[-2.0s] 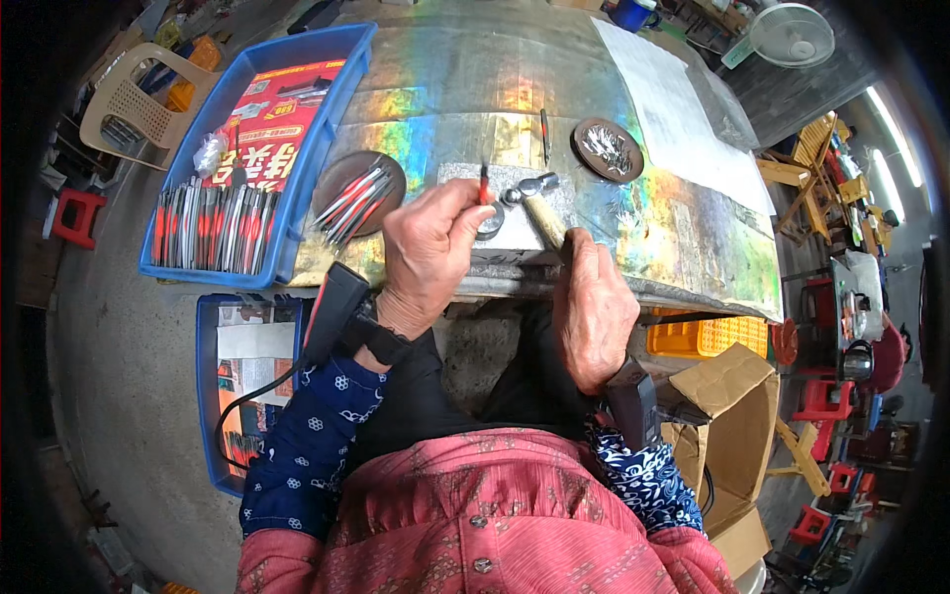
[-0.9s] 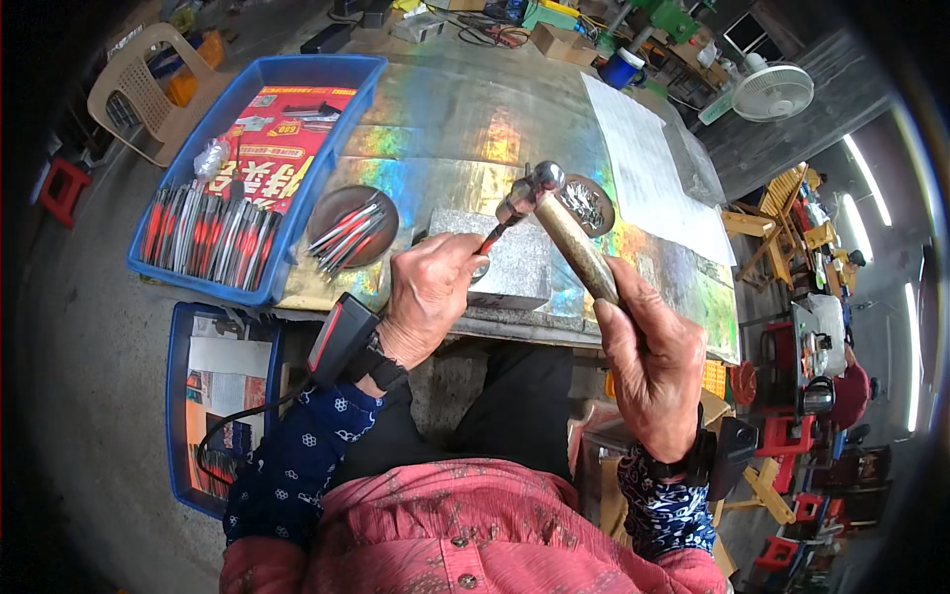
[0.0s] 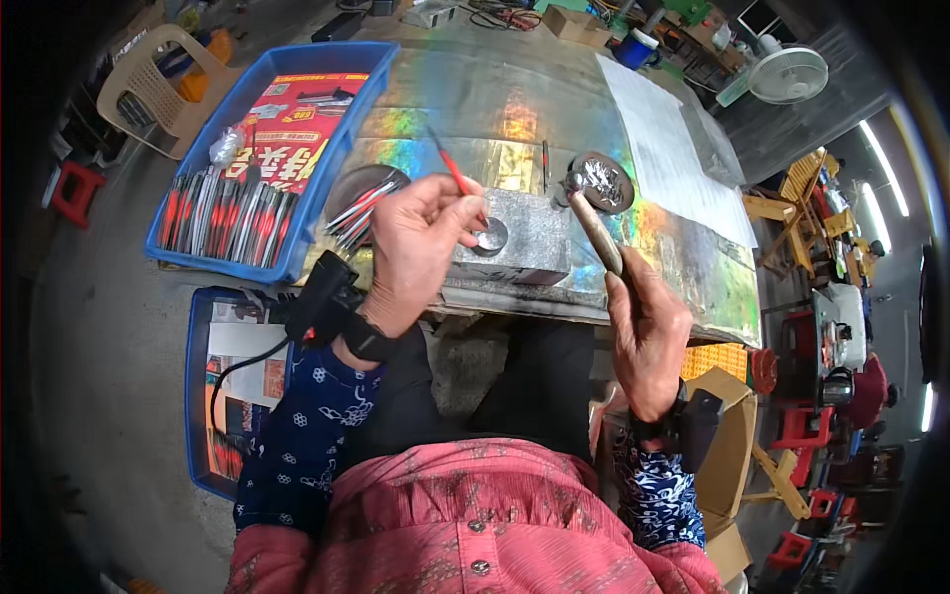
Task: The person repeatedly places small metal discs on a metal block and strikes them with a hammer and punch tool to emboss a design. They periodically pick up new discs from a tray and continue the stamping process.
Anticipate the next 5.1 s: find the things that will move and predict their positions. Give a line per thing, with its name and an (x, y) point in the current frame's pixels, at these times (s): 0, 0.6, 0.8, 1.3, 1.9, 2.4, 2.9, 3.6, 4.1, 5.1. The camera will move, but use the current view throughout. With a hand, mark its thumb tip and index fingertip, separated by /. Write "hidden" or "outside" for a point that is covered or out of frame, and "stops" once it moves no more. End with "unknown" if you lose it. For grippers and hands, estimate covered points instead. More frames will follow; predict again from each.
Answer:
ball-peen hammer with wooden handle: (597, 235) (545, 239) stops
slim red and black tool: (457, 175) (390, 196) (377, 203) (366, 202) hidden hidden hidden hidden hidden hidden
slim red and black tool: hidden hidden hidden hidden hidden hidden hidden (317, 186) (451, 214) (455, 242)
left hand: (475, 200)/(480, 192) (408, 204)/(415, 200) (393, 213)/(399, 204) (346, 227)/(352, 215) (336, 225)/(346, 207) (258, 207)/(263, 179) (240, 214)/(242, 180) (322, 192)/(327, 182) (460, 226)/(460, 211) (473, 261)/(478, 244)
right hand: (617, 281)/(625, 250) (555, 294)/(568, 251) (547, 287)/(564, 248) (548, 287)/(568, 248) (552, 289)/(569, 249) (555, 291)/(571, 249) (580, 284)/(591, 263) (615, 269)/(620, 270) (614, 268)/(624, 265) (519, 305)/(515, 290)

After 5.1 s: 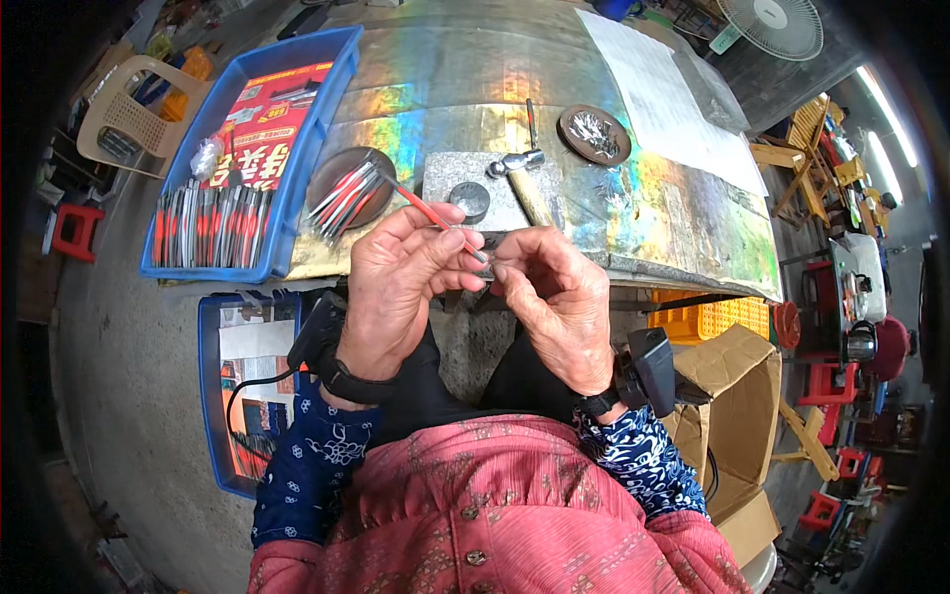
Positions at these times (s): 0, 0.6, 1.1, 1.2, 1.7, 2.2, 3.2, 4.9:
ball-peen hammer with wooden handle: (533, 203) (533, 203) (533, 203) (533, 203) (535, 206) (534, 206) (591, 166) (569, 181)
slim red and black tool: (430, 214) (431, 219) (418, 220) (417, 214) (433, 159) (443, 159) (484, 179) (439, 151)
small silver metal tip: (490, 263) (491, 265) (475, 260) (473, 256) (465, 207) (467, 206) hidden (466, 200)
left hand: (450, 230)/(456, 212) (457, 236)/(463, 220) (442, 238)/(453, 226) (441, 231)/(452, 219) (453, 182)/(456, 170) (461, 183)/(463, 170) (473, 195)/(477, 182) (454, 182)/(459, 171)
right hand: (508, 272)/(501, 257) (501, 272)/(505, 261) (483, 272)/(492, 264) (482, 265)/(490, 257) (550, 259)/(563, 216) (546, 262)/(558, 217) (611, 231)/(628, 196) (606, 236)/(615, 202)

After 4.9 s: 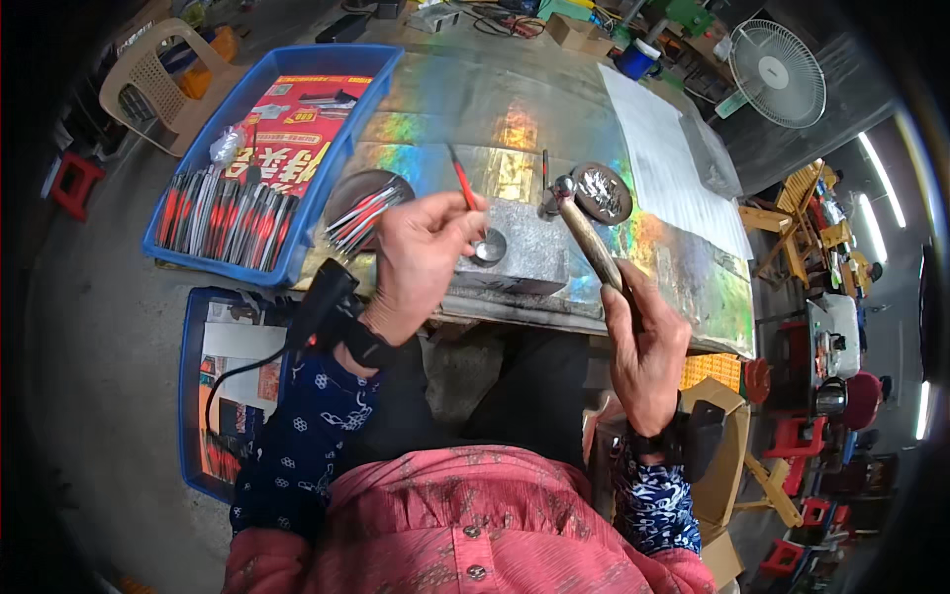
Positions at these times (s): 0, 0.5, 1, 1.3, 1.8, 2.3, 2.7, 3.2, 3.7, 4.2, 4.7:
ball-peen hammer with wooden handle: (588, 242) (548, 250) stops
slim red and black tool: (468, 192) (390, 198) (363, 208) hidden hidden hidden hidden hidden hidden hidden hidden
slim red and black tool: hidden hidden hidden hidden hidden hidden hidden (241, 198) (403, 207) (452, 225) (443, 221)
small silver metal tip: (485, 242) (431, 241) hidden hidden hidden hidden hidden hidden hidden hidden hidden
left hand: (477, 223)/(482, 213) (408, 215)/(418, 204) (349, 233)/(353, 216) (348, 236)/(351, 231) (300, 215)/(305, 200) (288, 219)/(291, 191) (260, 225)/(260, 205) (250, 208)/(251, 198) (409, 213)/(419, 206) (459, 241)/(459, 226) (464, 244)/(464, 225)
right hand: (609, 293)/(620, 263) (565, 303)/(573, 262) (542, 296)/(563, 257) (543, 297)/(563, 257) unknown

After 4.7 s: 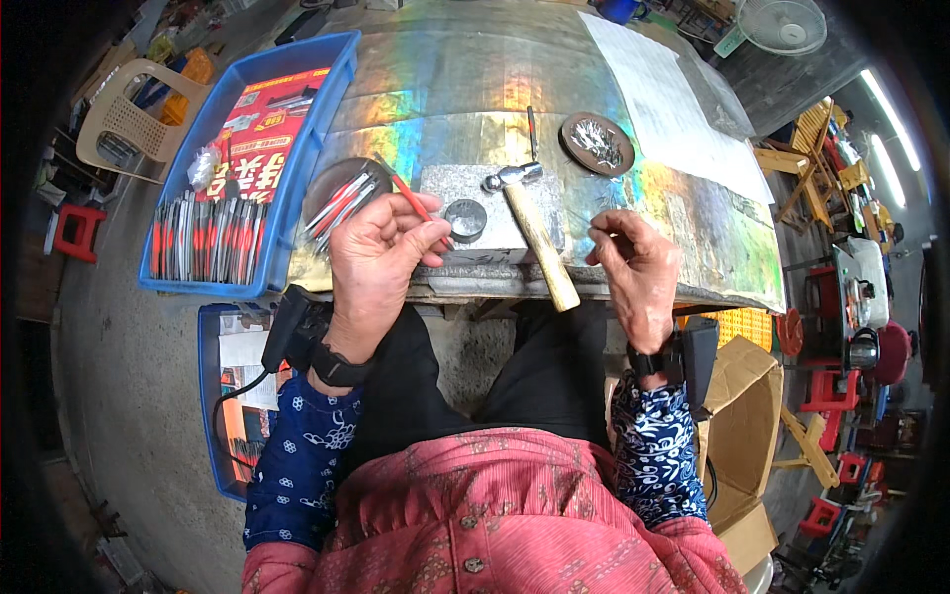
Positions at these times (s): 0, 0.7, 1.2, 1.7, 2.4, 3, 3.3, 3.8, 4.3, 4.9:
ball-peen hammer with wooden handle: (533, 230) (533, 230) (533, 230) (533, 230) (532, 221) (536, 213) (600, 193) (727, 171) (799, 134) (575, 205)
slim red and black tool: (413, 202) (428, 237) (431, 241) (427, 229) (434, 175) (470, 191) (477, 195) (481, 194) (481, 198) (454, 177)
small silver metal tip: (592, 233) (486, 281) (491, 281) (482, 269) (463, 222) hidden hidden hidden hidden hidden
left hand: (439, 223)/(438, 202) (441, 251)/(454, 234) (447, 254)/(458, 239) (445, 241)/(451, 227) (453, 198)/(454, 185) (468, 207)/(468, 199) (471, 211)/(472, 198) (472, 211)/(472, 196) (471, 211)/(472, 198) (458, 203)/(463, 190)
right hand: (597, 236)/(595, 223) (502, 287)/(501, 279) (501, 289)/(504, 293) (498, 283)/(509, 280) (540, 277)/(557, 230) (562, 264)/(570, 222) (619, 267)/(635, 228) (676, 289)/(698, 209) (722, 291)/(718, 197) (616, 269)/(621, 228)

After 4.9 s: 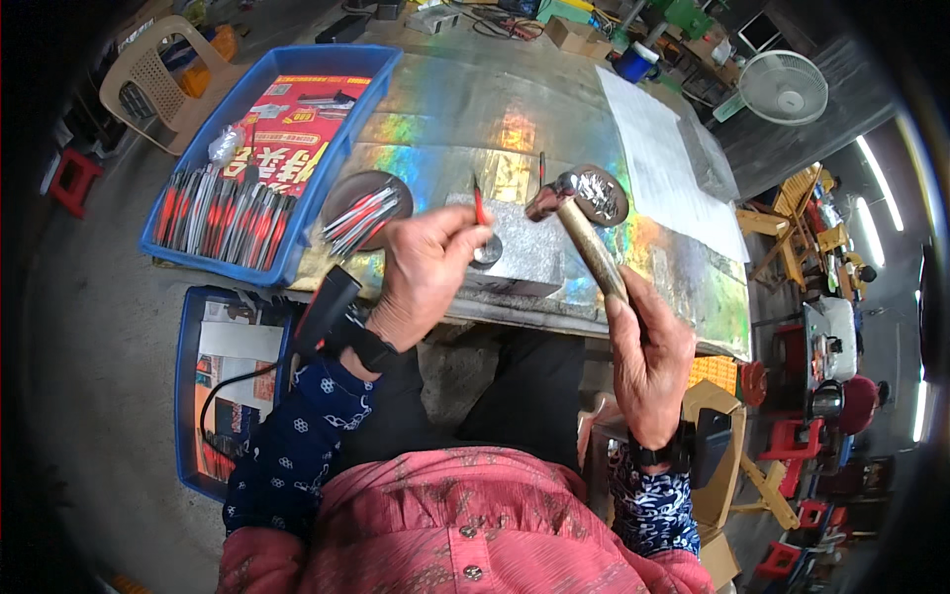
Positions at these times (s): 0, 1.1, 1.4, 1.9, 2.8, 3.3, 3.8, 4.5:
ball-peen hammer with wooden handle: (589, 247) (539, 256) stops
slim red and black tool: (479, 206) (362, 205) hidden hidden hidden hidden hidden hidden
slim red and black tool: hidden hidden hidden hidden hidden (238, 194) (364, 199) (442, 220)
left hand: (480, 231)/(484, 220) (347, 233)/(349, 227) (344, 235)/(345, 230) (269, 209)/(276, 192) (251, 217)/(255, 193) (248, 197)/(251, 190) (367, 196)/(376, 182) (448, 235)/(450, 222)
right hand: (613, 304)/(621, 270) (544, 299)/(559, 261) (542, 299)/(561, 261) (546, 297)/(563, 260) (582, 285)/(591, 271) (630, 272)/(634, 265) (626, 262)/(627, 263) (625, 260)/(629, 251)

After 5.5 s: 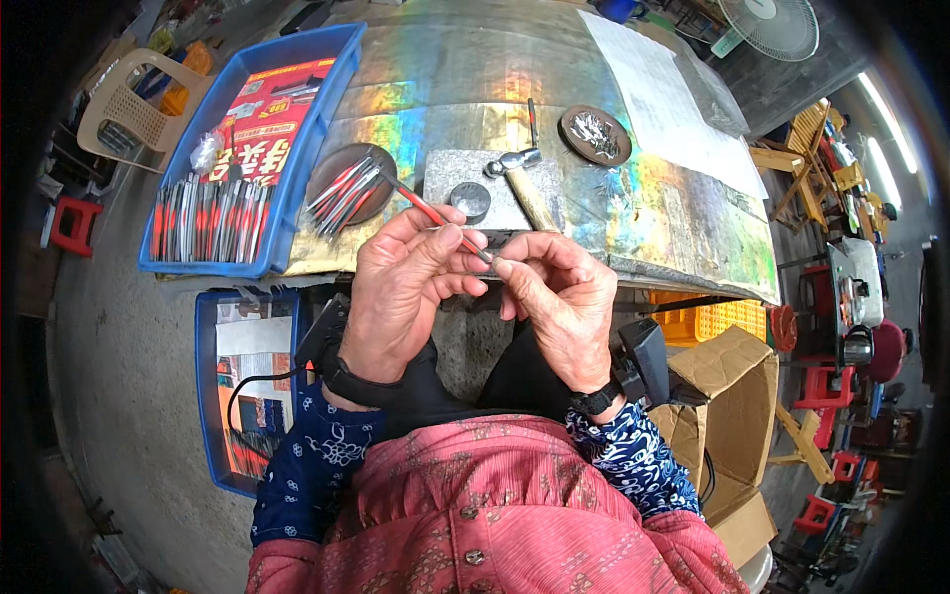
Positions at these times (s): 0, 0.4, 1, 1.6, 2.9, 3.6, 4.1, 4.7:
ball-peen hammer with wooden handle: (530, 202) (530, 202) (530, 202) (532, 203) (584, 178) (572, 169) (573, 168) (565, 192)
slim red and black tool: (433, 214) (433, 218) (425, 215) (426, 156) (482, 181) (485, 182) (485, 181) (408, 146)
small silver metal tip: (488, 258) (492, 260) (484, 251) (463, 202) hidden hidden hidden (450, 191)
left hand: (442, 227)/(456, 214) (443, 229)/(456, 217) (447, 226)/(452, 214) (450, 174)/(451, 166) (475, 191)/(474, 177) (476, 197)/(475, 179) (475, 194)/(474, 179) (429, 161)/(437, 156)
right hand: (502, 264)/(500, 260) (503, 264)/(503, 260) (493, 258)/(502, 256) (544, 260)/(554, 213) (619, 251)/(630, 209) (618, 244)/(617, 182) (620, 237)/(617, 186) (595, 243)/(600, 204)

